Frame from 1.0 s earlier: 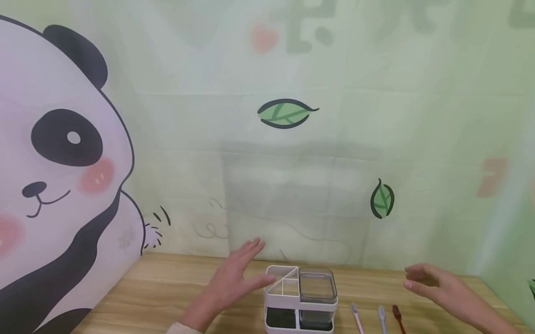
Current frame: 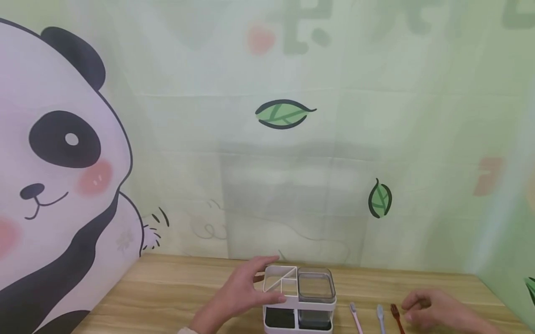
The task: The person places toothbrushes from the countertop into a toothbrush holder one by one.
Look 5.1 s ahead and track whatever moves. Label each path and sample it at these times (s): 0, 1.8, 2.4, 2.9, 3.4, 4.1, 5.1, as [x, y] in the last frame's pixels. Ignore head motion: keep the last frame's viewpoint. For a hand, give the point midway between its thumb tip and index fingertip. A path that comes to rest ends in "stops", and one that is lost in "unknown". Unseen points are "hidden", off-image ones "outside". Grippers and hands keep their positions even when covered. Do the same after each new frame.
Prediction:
red toothbrush: [399, 322] [413, 315] [407, 298] [391, 277] [361, 257] [327, 247] [293, 270]

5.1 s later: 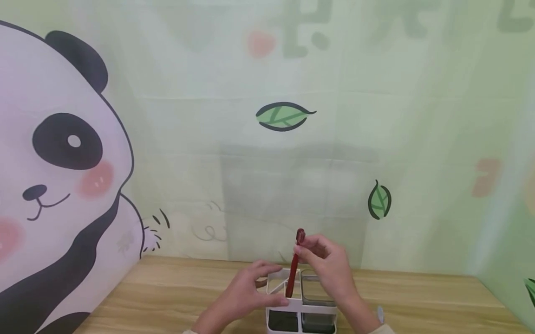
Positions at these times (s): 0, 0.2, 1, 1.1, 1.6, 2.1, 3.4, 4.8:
red toothbrush: [293, 271] [291, 276] [292, 287] stops
right hand: [291, 241] [287, 245] [285, 256] [285, 256] [283, 257] [282, 256] [339, 258] [379, 305]

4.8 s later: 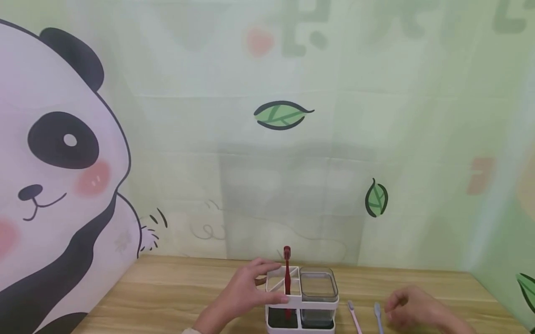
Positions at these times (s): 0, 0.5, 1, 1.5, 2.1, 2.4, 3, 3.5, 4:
light blue toothbrush: [380, 320] [378, 320] [380, 319] [382, 320] [385, 321] [386, 313] [383, 295] [364, 273] [339, 260]
right hand: [376, 301] [370, 309] [369, 308] [370, 310] [370, 303] [368, 289] [364, 261] [351, 241] [332, 231]

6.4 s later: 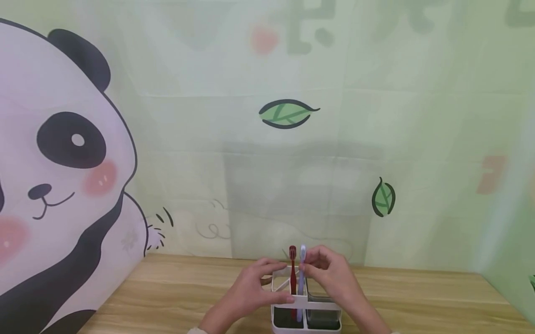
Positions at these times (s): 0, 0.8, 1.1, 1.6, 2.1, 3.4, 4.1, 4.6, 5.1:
pink toothbrush: [362, 322] [362, 322] [362, 322] [362, 322] [362, 322] [363, 322] [366, 323] [367, 321] [373, 309]
right hand: [296, 256] [303, 250] [312, 251] [332, 258] [348, 271] [351, 305] [352, 305] [351, 302] [354, 282]

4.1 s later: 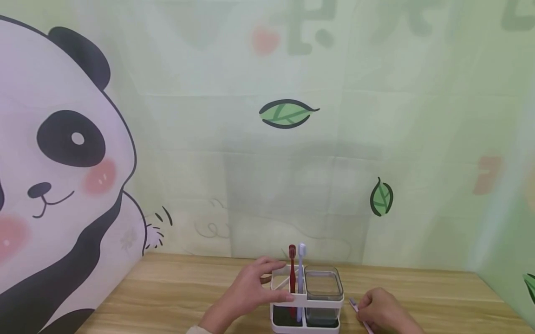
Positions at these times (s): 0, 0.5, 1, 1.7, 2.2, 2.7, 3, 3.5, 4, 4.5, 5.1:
pink toothbrush: [364, 321] [365, 319] [371, 307] [372, 295] [368, 278] [356, 258] [343, 250] [330, 246] [316, 257] [309, 267] [303, 277]
right hand: [350, 304] [350, 300] [352, 281] [355, 259] [355, 242] [352, 227] [343, 222] [332, 221] [319, 227] [308, 235] [301, 246]

